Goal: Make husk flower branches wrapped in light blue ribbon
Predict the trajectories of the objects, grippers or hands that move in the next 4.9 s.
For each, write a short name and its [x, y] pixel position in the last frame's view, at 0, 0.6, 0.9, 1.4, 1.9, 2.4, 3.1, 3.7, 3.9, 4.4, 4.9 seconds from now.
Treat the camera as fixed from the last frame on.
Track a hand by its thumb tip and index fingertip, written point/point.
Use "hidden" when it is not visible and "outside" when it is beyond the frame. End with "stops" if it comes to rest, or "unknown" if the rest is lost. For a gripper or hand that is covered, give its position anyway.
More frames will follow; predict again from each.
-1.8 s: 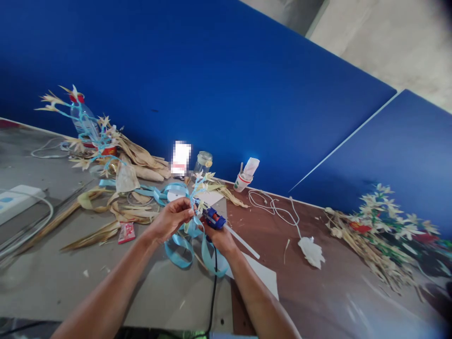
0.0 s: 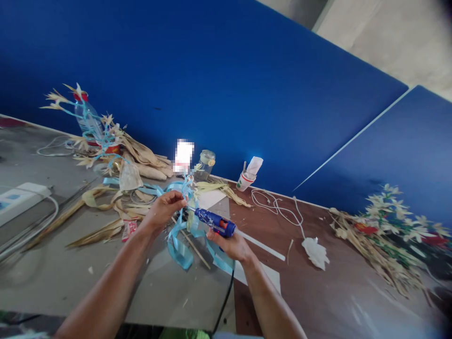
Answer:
blue hot glue gun: [215, 222] [212, 224] [211, 225] [209, 225] [208, 225] [210, 225] [210, 224] [209, 225] [215, 219] [226, 209] [218, 211]
long light blue ribbon: [180, 247] [179, 247] [178, 247] [178, 248] [175, 249] [175, 249] [175, 250] [174, 249] [174, 249] [174, 249] [170, 250]

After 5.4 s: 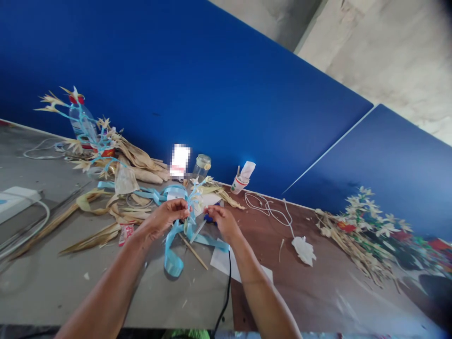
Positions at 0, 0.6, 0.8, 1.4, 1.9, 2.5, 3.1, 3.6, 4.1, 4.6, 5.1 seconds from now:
ribbon-wrapped husk flower branch: [192, 201] [189, 202] [188, 203] [187, 203] [187, 203] [189, 202] [190, 200] [190, 200] [182, 196] stops
long light blue ribbon: [172, 251] [167, 254] [167, 255] [166, 252] [165, 253] [167, 250] [169, 243] [169, 243] [170, 243] [171, 242] [169, 245]
left hand: [190, 213]/[186, 213] [188, 213]/[184, 214] [188, 212]/[183, 215] [188, 211]/[182, 213] [187, 212]/[182, 215] [186, 211]/[182, 214] [190, 210]/[184, 214] [191, 210]/[186, 214] [187, 209]/[181, 213] [184, 207]/[179, 212] [183, 205]/[179, 209]
right hand: [209, 210]/[204, 212] [188, 219]/[190, 220] [187, 219]/[188, 221] [189, 219]/[187, 222] [189, 217]/[188, 220] [190, 217]/[189, 220] [194, 210]/[193, 218] [196, 210]/[192, 215] [200, 193]/[201, 200] [193, 198]/[192, 193] [212, 189]/[213, 185]

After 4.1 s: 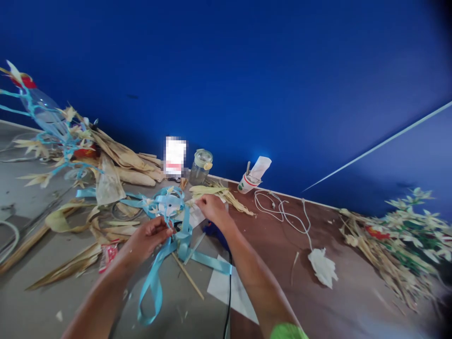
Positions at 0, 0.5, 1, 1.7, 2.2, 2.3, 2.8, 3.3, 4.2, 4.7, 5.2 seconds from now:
ribbon-wrapped husk flower branch: [172, 212] [170, 211] [168, 211] [165, 212] [176, 218] [174, 221] [180, 225] [177, 223] [183, 228] stops
long light blue ribbon: [152, 282] [153, 280] [149, 288] [134, 298] [134, 304] [135, 304] [136, 311] [136, 310] [142, 302] [142, 304] [142, 308]
small husk flower sprig with blue stem: hidden hidden [214, 201] [193, 218] [192, 225] [191, 227] [208, 228] [208, 232] [200, 240] [203, 237] [208, 235]
left hand: [176, 231]/[171, 233] [174, 227]/[168, 231] [171, 227]/[168, 229] [176, 231]/[171, 235] [184, 240]/[178, 241] [185, 242]/[178, 241] [187, 246]/[181, 241] [187, 244]/[181, 241] [188, 242]/[180, 241] [190, 246]/[182, 243] [191, 251]/[189, 243]
right hand: [197, 201]/[199, 208] [191, 203]/[190, 195] [211, 199]/[213, 191] [193, 214]/[202, 206] [188, 223]/[202, 212] [189, 225]/[202, 213] [210, 230]/[209, 225] [199, 239]/[200, 236] [192, 245]/[192, 242] [195, 243]/[193, 242] [200, 240]/[201, 244]

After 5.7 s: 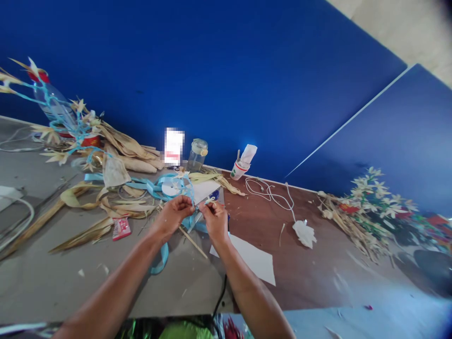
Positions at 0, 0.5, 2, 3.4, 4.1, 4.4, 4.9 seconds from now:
blue hot glue gun: [215, 198] [215, 198] [213, 204] [204, 216] stops
ribbon-wrapped husk flower branch: [188, 192] [191, 193] [176, 189] stops
long light blue ribbon: [161, 258] [162, 258] [158, 250] stops
left hand: [198, 208]/[191, 204] [198, 207]/[192, 203] [186, 199]/[177, 196] [183, 197]/[175, 195] stops
right hand: [201, 205]/[202, 209] [201, 203]/[201, 208] [218, 213]/[217, 204] [194, 223]/[207, 226] stops

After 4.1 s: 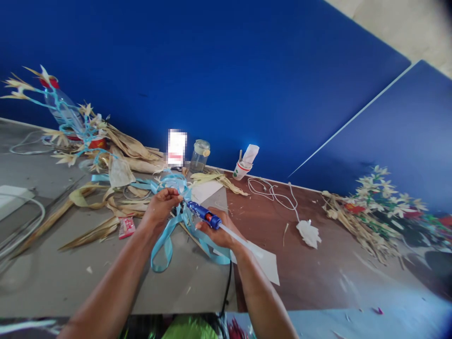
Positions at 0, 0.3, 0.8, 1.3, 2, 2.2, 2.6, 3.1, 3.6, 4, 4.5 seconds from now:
blue hot glue gun: [206, 215] [205, 214] [205, 214] [206, 214] [219, 205] [222, 203] [217, 208] stops
right hand: [196, 223]/[210, 226] [196, 223]/[208, 226] [197, 223]/[209, 226] [196, 223]/[208, 226] [209, 212]/[216, 215] [212, 208]/[221, 211] [228, 199]/[225, 194] [185, 198]/[184, 198] [185, 205]/[186, 201] [184, 202]/[189, 199] [185, 202]/[190, 199]

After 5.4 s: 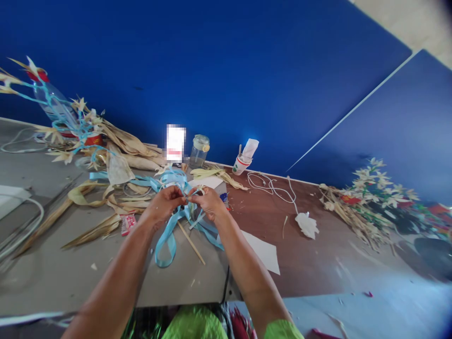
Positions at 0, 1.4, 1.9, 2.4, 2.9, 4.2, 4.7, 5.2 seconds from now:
ribbon-wrapped husk flower branch: [181, 186] [180, 184] [181, 184] [180, 185] [181, 184] [187, 187] [195, 187] [202, 189]
left hand: [191, 199]/[182, 197] [187, 194]/[182, 192] [190, 196]/[189, 194] [188, 194]/[184, 195] [194, 194]/[196, 189] [194, 201]/[191, 201] [196, 200]/[192, 199] [198, 201]/[196, 199]
right hand: [186, 196]/[190, 195] [189, 194]/[189, 197] [191, 196]/[190, 200] [192, 200]/[188, 199] [195, 197]/[193, 198] [193, 202]/[198, 205] [196, 204]/[198, 201] [197, 199]/[200, 201]

